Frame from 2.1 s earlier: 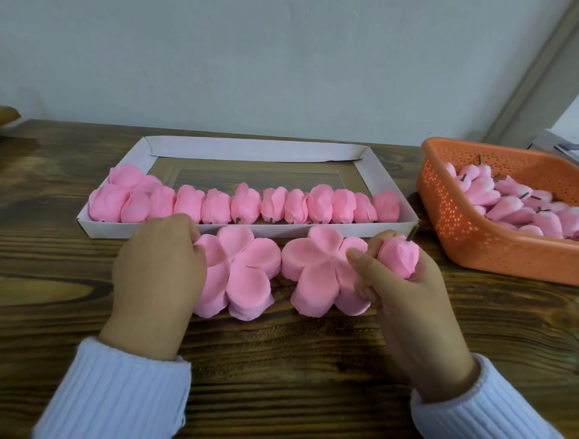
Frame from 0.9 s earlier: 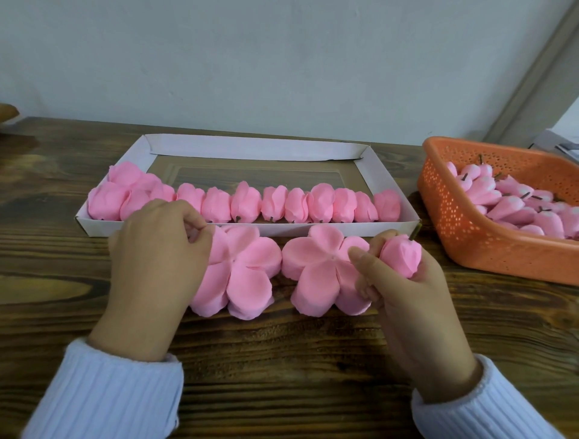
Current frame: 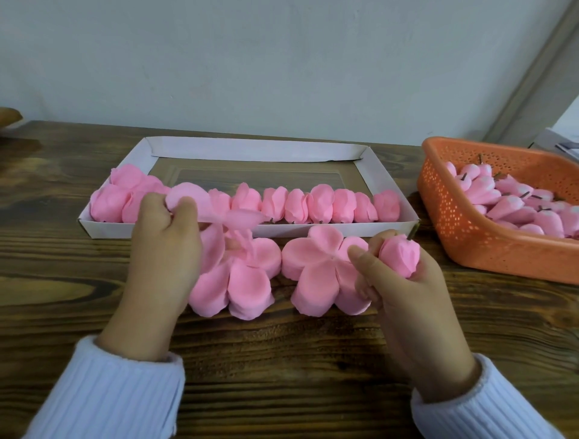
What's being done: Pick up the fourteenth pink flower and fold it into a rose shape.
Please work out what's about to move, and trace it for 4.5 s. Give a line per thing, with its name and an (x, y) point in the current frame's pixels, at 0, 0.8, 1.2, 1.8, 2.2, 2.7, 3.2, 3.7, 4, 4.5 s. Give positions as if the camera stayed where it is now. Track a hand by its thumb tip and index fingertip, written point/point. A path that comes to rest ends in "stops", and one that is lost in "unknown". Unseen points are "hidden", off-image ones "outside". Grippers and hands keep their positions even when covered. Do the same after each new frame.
pink rose bud with short stem: (399, 256) (393, 271) (335, 311) (336, 290) (333, 288) (329, 287) (326, 285) (332, 302) (337, 297) (336, 285)
pink five-petal flower sheet: (220, 220) (256, 230) (282, 236) (324, 248) (332, 278) (333, 290) (330, 273) (330, 302) (338, 300) (336, 285)
left hand: (184, 195)/(190, 199) (269, 227)/(256, 214) (282, 232)/(282, 235) (313, 243)/(326, 260) (324, 290)/(353, 265) (336, 261)/(330, 229) (321, 243)/(311, 212) (346, 267)/(348, 224) (359, 275)/(356, 233) (384, 301)/(386, 231)
right hand: (350, 251)/(374, 278) (338, 269)/(354, 277) (292, 330)/(297, 330) (301, 300)/(309, 322) (299, 307)/(335, 338) unknown

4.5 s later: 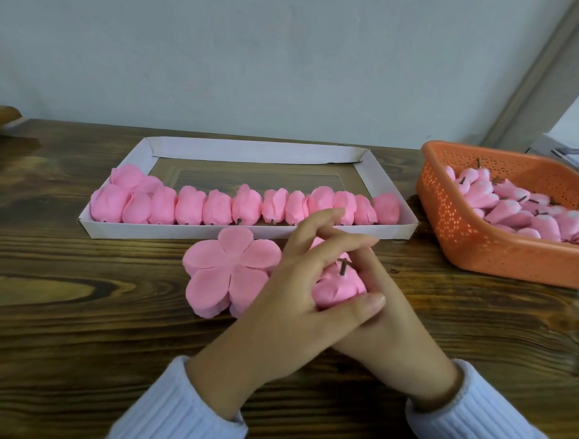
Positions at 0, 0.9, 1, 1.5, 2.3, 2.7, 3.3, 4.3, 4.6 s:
pink rose bud with short stem: (338, 287) (329, 281) (332, 285) (329, 289) (339, 287) (349, 277) (316, 279) (312, 263) (317, 269)
pink five-petal flower sheet: (338, 287) (327, 283) (330, 287) (328, 291) (339, 289) (349, 277) (318, 279) (315, 261) (317, 267)
left hand: (387, 303)/(389, 234) (363, 290)/(342, 251) (372, 298)/(355, 231) (362, 300)/(356, 204) (350, 310)/(347, 208) (384, 329)/(353, 215) (381, 299)/(371, 261) (364, 289)/(350, 258) (368, 294)/(369, 255)
right hand: (298, 317)/(314, 241) (336, 268)/(333, 250) (340, 266)/(335, 268) (336, 267)/(323, 253) (326, 282)/(321, 270) (362, 248)/(319, 258) (339, 267)/(291, 252) (356, 264)/(330, 265) (341, 267)/(325, 250)

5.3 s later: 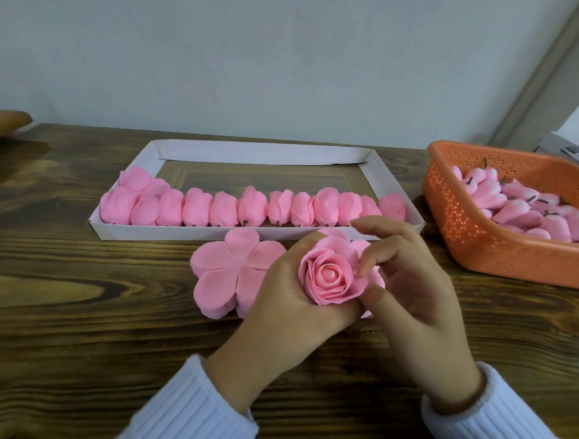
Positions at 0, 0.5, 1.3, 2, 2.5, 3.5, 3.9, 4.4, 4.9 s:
pink rose bud with short stem: (330, 272) (320, 273) (319, 274) (321, 277) (319, 282) (319, 285) (315, 284) stops
pink five-petal flower sheet: (333, 271) (323, 272) (320, 274) (323, 277) (322, 283) (320, 285) (316, 284) stops
left hand: (381, 301)/(362, 261) (371, 288)/(369, 278) (378, 295)/(377, 279) (390, 301)/(376, 271) (392, 309)/(382, 283) (382, 281)/(394, 264) (379, 278)/(389, 269) (377, 281)/(394, 268) (369, 271)/(384, 263)
right hand: (360, 280)/(353, 277) (358, 265)/(352, 247) (325, 291)/(307, 313) (348, 280)/(294, 270) (335, 290)/(285, 263) (343, 268)/(290, 259) (336, 271)/(288, 259) (345, 269)/(290, 274) (338, 270)/(292, 263)

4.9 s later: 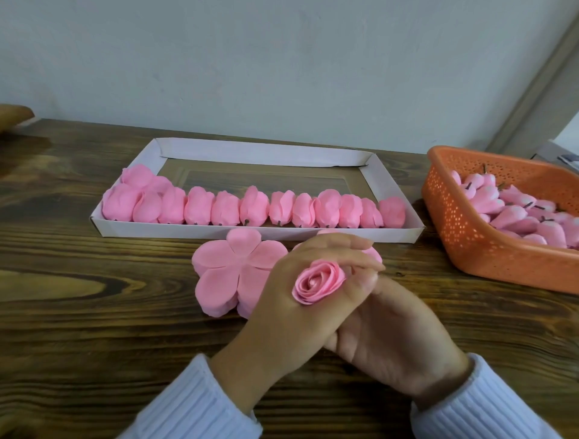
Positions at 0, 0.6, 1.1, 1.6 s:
pink rose bud with short stem: (318, 281) (327, 249) (194, 120) (187, 185)
pink five-petal flower sheet: (319, 281) (328, 250) (194, 120) (187, 185)
left hand: (372, 272)/(386, 264) (354, 242)/(345, 244) (200, 120)/(203, 107) (196, 177)/(189, 179)
right hand: (342, 270)/(295, 263) (333, 267)/(330, 242) (348, 263)/(336, 234) (353, 269)/(346, 241)

